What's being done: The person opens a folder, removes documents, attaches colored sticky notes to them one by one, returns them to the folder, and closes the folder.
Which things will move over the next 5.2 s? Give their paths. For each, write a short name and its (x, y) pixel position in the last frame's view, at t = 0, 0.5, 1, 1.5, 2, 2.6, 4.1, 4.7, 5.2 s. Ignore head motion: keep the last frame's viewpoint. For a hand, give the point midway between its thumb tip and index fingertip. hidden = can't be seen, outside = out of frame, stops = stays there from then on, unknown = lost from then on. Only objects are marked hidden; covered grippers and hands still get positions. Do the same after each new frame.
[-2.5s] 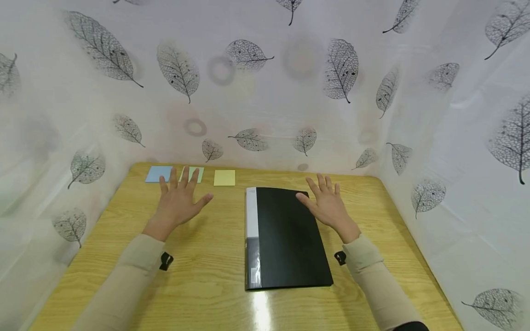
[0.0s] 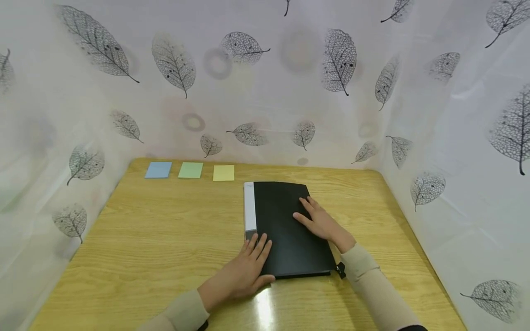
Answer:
black folder: (286, 229) (286, 224) (270, 221) (259, 219) (251, 218) (234, 216) (212, 219) stops
left hand: (273, 260) (271, 261) (251, 261) (244, 258) (236, 260) (221, 253) (200, 268) (189, 258) (182, 258)
right hand: (299, 206) (302, 189) (282, 177) (265, 174) (261, 171) (254, 172) (289, 215) unknown

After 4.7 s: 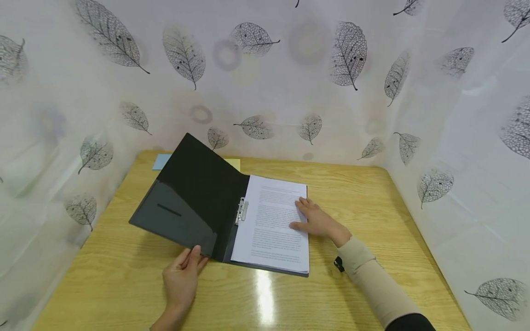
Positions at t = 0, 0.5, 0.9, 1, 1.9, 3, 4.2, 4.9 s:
black folder: (215, 211) (215, 211) (217, 212) (217, 212) (217, 212) (222, 213) hidden (228, 217)
left hand: (196, 248) (189, 248) (180, 249) (175, 248) (114, 237) (216, 209) unknown

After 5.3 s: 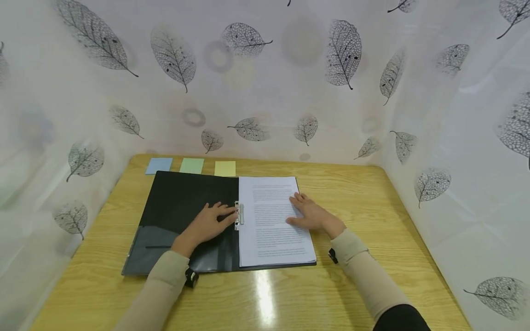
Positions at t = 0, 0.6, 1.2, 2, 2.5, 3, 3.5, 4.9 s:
stack of printed white papers: (273, 220) (273, 220) (273, 220) (273, 220) (273, 220) (280, 220) (301, 219) (349, 219)
left hand: (236, 212) (235, 191) (238, 204) stops

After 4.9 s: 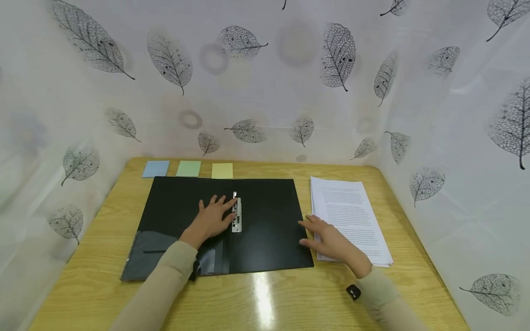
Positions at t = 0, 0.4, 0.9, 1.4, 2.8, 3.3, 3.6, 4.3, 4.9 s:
black folder: (222, 224) (222, 224) (222, 224) (222, 224) (220, 224) (213, 224) (197, 226) (158, 227) (138, 228)
left hand: (234, 206) (234, 207) (226, 210) (199, 219) (143, 251) (130, 243) (108, 240) (62, 221) (37, 214)
right hand: (300, 233) (284, 240) stops

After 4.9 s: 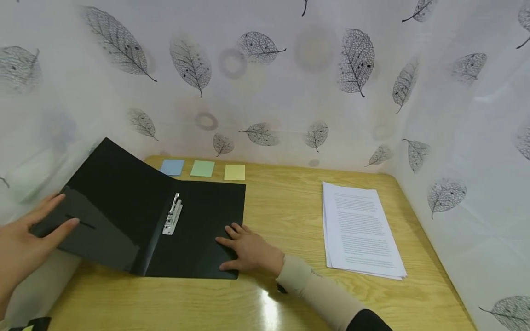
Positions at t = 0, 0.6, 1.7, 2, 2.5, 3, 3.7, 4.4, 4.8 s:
stack of printed white papers: (360, 228) (360, 228) (360, 228) (360, 228) (358, 226) (345, 224) (308, 223) (288, 223) (289, 222)
left hand: (64, 205) (97, 201) (267, 233) (298, 242) (327, 254) (320, 256) (281, 257) (256, 246) (239, 196)

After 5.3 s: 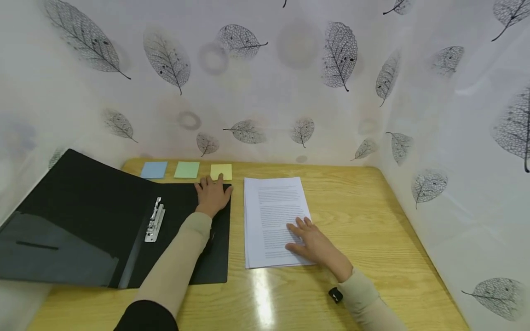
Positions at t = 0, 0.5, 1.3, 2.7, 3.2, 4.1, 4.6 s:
yellow sticky note pad: (221, 171) (222, 171) (224, 171) (256, 198) (265, 210) (266, 227) (262, 231)
left hand: (227, 180) (224, 177) (224, 173) (255, 202) (259, 215) (261, 220) (255, 208)

